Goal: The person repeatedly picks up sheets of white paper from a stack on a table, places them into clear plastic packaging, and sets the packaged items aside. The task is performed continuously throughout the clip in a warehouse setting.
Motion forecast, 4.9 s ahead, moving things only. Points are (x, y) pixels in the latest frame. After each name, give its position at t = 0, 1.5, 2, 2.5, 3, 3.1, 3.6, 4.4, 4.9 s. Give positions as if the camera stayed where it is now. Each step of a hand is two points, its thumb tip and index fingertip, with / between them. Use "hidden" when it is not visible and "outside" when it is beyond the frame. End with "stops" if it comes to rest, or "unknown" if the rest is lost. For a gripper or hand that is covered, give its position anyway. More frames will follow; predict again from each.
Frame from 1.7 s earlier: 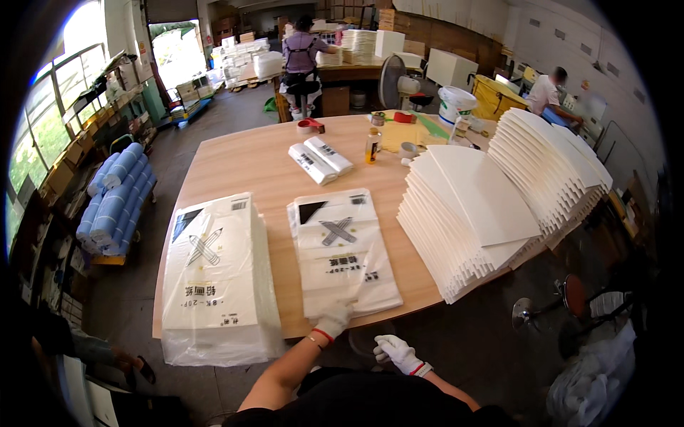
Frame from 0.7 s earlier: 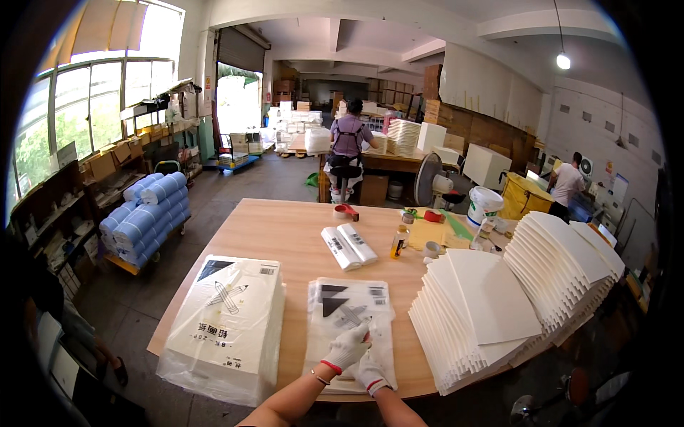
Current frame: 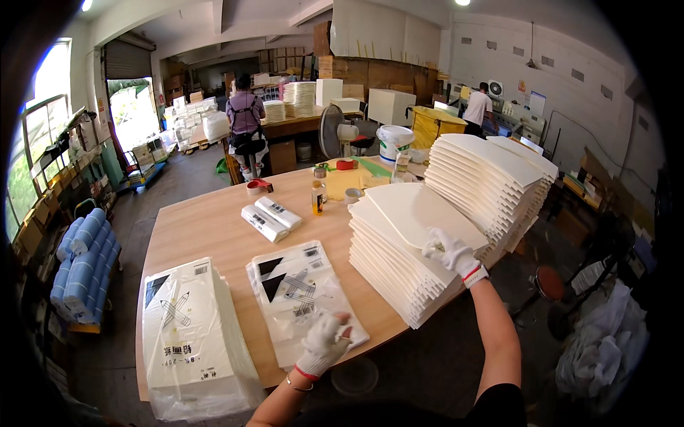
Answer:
clear printed plastic bag: (308, 304) (298, 304) (309, 304) (315, 330) (321, 340) (318, 345) (206, 325) (180, 338) (180, 338)
white paper sheets: (422, 217) (353, 335) (334, 341) (322, 337) (320, 333) (318, 340) (205, 317) hidden hidden
clear printed plastic bag: hidden hidden hidden (281, 272) (281, 272) (281, 272) (281, 272) (291, 303) (293, 302)
left hand: (349, 332)/(347, 315) (335, 310)/(333, 299) (314, 337)/(318, 324) (302, 386)/(293, 380) (297, 394)/(296, 394) (299, 398)/(298, 398) (183, 387)/(183, 385) (326, 358)/(325, 349) (323, 342)/(321, 342)
right hand: (427, 252)/(430, 235) (383, 356)/(383, 345) (357, 311)/(363, 305) (371, 362)/(370, 339) (381, 386)/(377, 370) (385, 389)/(378, 376) (271, 363)/(258, 356) (360, 368)/(356, 368) (340, 345)/(336, 347)

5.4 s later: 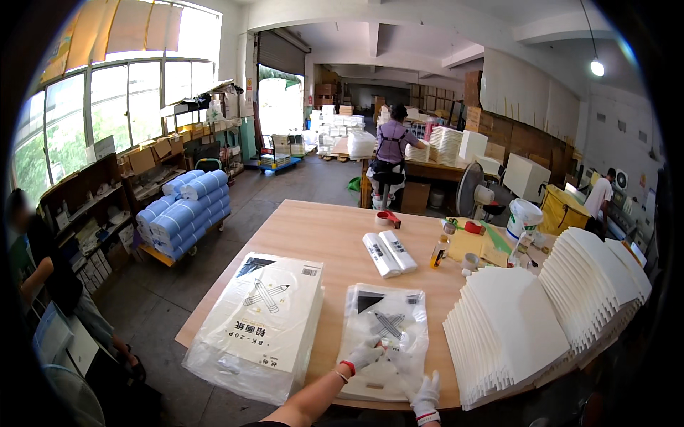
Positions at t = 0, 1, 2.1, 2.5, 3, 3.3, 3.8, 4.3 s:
clear printed plastic bag: (385, 339) (400, 351) (387, 348) (395, 345) (381, 342) (381, 387) (380, 382) (287, 317)
white paper sheets: (516, 318) (525, 316) (452, 387) (410, 392) (377, 394) (380, 393) (383, 374) (291, 308)
left hand: (384, 348)/(380, 351) (412, 384)/(417, 371) (403, 377)/(399, 353) (421, 398)/(429, 386) (349, 364)/(347, 357) (332, 424)/(334, 419) (325, 420)/(328, 420) (221, 360)/(224, 357)
right hand: (409, 382)/(420, 379) (520, 371)/(531, 350) (432, 426)/(448, 416) (419, 407)/(429, 396) (418, 379)/(429, 364) outside/(420, 414) outside (328, 375)/(317, 371)

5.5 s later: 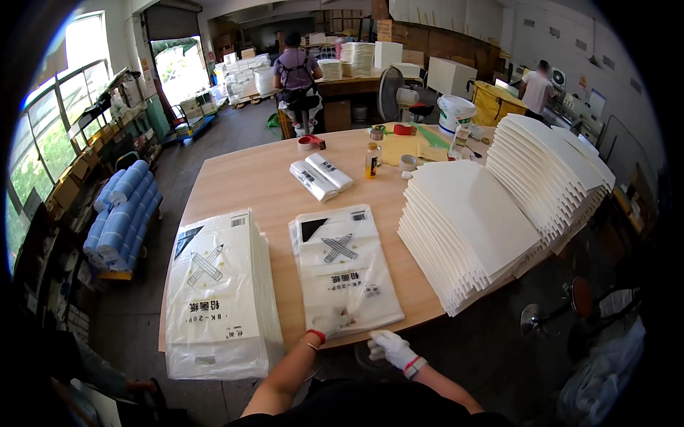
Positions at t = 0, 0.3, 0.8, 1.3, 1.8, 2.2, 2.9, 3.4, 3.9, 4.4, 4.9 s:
clear printed plastic bag: (345, 269) (345, 269) (348, 263) (357, 269) (335, 280) (335, 280) (334, 268) (345, 266) (345, 265) (343, 268) (359, 324)
white paper sheets: (478, 211) (478, 211) (478, 211) (487, 209) (455, 277) (449, 289) (388, 315) (360, 310) (356, 306) (359, 327) (359, 322)
left hand: (351, 319)/(348, 320) (343, 287)/(342, 292) (363, 275)/(361, 272) (372, 300)/(369, 281) (430, 310)/(440, 307) (415, 356)/(418, 319) (378, 281)/(381, 270) (349, 298)/(349, 283) (324, 297)/(315, 284) (322, 306)/(318, 303) (332, 381)/(327, 382)
right hand: (375, 332)/(370, 332) (367, 303)/(371, 296) (360, 298)/(364, 290) (485, 272)/(497, 242) (450, 345)/(451, 335) (446, 327)/(450, 314) (410, 336)/(415, 327) (397, 286)/(403, 277) (392, 282)/(394, 268) (394, 295)/(396, 279) (400, 379)/(395, 362)

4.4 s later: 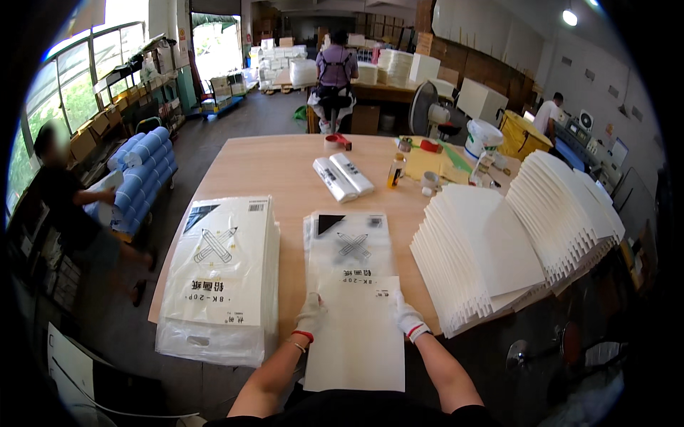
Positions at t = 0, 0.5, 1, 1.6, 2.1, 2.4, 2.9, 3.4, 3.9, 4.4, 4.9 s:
clear printed plastic bag: (352, 272) (359, 330) (357, 323) (220, 266) stops
white paper sheets: (356, 333) (358, 329) (357, 317) (222, 257) hidden hidden hidden hidden hidden hidden hidden
clear printed plastic bag: hidden (356, 245) (356, 245) (356, 245) (356, 275) (358, 276) (359, 274) (363, 268) (367, 275) (357, 281) (357, 281)
white paper sheets: (494, 237) (494, 237) (494, 237) (494, 237) (494, 237) (494, 237) (494, 237) (494, 237) (507, 241) (473, 316) (462, 308)
left hand: (323, 306)/(320, 302) (320, 382)/(314, 381) (324, 365)/(323, 363) (179, 339)/(181, 338) (349, 332)/(352, 325) (347, 330)/(347, 329) (349, 295)/(348, 297) (368, 280)/(362, 278) (375, 306)/(376, 286) (422, 329)/(432, 324) (397, 374)/(410, 333)
right hand: (396, 308)/(400, 292) (386, 391)/(385, 373) (390, 357)/(381, 353) (271, 348)/(266, 344) (382, 362)/(376, 360) (381, 359)/(376, 357) (364, 311)/(366, 308) (357, 301)/(360, 297) (487, 292)/(503, 269) (441, 366)/(446, 354) (425, 351)/(434, 339)

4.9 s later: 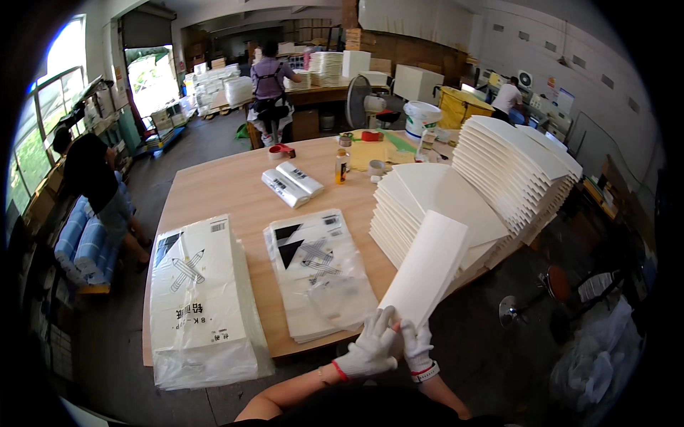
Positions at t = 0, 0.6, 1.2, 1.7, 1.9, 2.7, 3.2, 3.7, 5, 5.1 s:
clear printed plastic bag: (321, 275) (331, 270) (324, 273) (342, 323) (337, 305) (193, 294) stops
white paper sheets: (425, 272) (370, 317) (345, 332) (342, 326) (336, 297) (194, 283) hidden hidden hidden hidden
clear printed plastic bag: hidden hidden hidden (312, 231) (312, 231) (312, 231) (312, 231) (323, 271) stops
left hand: (388, 352)/(387, 310) (383, 325)/(384, 307) (306, 313)/(293, 300) (315, 382)/(315, 373) (304, 369)/(304, 369) (160, 359)/(161, 357) (320, 351)/(319, 345) (334, 325)/(331, 324) (335, 278)/(331, 267) (337, 283)/(332, 267)
right hand: (406, 323)/(412, 310) (381, 330)/(387, 321) (378, 303)/(386, 283) (388, 365)/(388, 347) (393, 360)/(393, 345) (249, 354)/(244, 356) (346, 346)/(339, 345) (371, 339)/(363, 338) (343, 308)/(340, 301) (375, 297)/(370, 289)

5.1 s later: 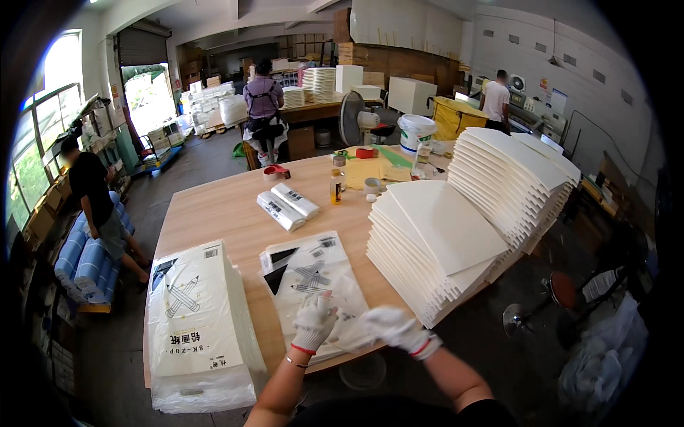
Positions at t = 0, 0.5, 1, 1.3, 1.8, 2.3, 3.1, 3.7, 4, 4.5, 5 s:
clear printed plastic bag: (316, 294) (318, 300) (318, 300) (318, 300) (320, 294) (320, 296) (335, 337) (265, 316) (193, 320) stops
white paper sheets: (446, 224) (450, 218) (426, 314) (419, 296) (367, 340) (346, 346) (333, 329) (262, 309) (191, 313) hidden hidden
left hand: (334, 309)/(329, 293) (386, 336)/(388, 323) (390, 352)/(391, 334) (394, 379)/(392, 345) (377, 340)/(377, 331) (323, 335)/(324, 321) (307, 398)/(308, 397) (238, 387)/(240, 390) (154, 378)/(157, 377) (321, 377)/(320, 372) (335, 345)/(334, 344)
right hand: (373, 323)/(368, 315) (461, 248)/(462, 242) (464, 320)/(458, 317) (403, 346)/(415, 330) (378, 347)/(380, 334) (374, 312)/(380, 299) (385, 387)/(383, 370) (321, 350)/(309, 340) (253, 377)/(248, 374) (334, 374)/(328, 374) (374, 365)/(368, 365)

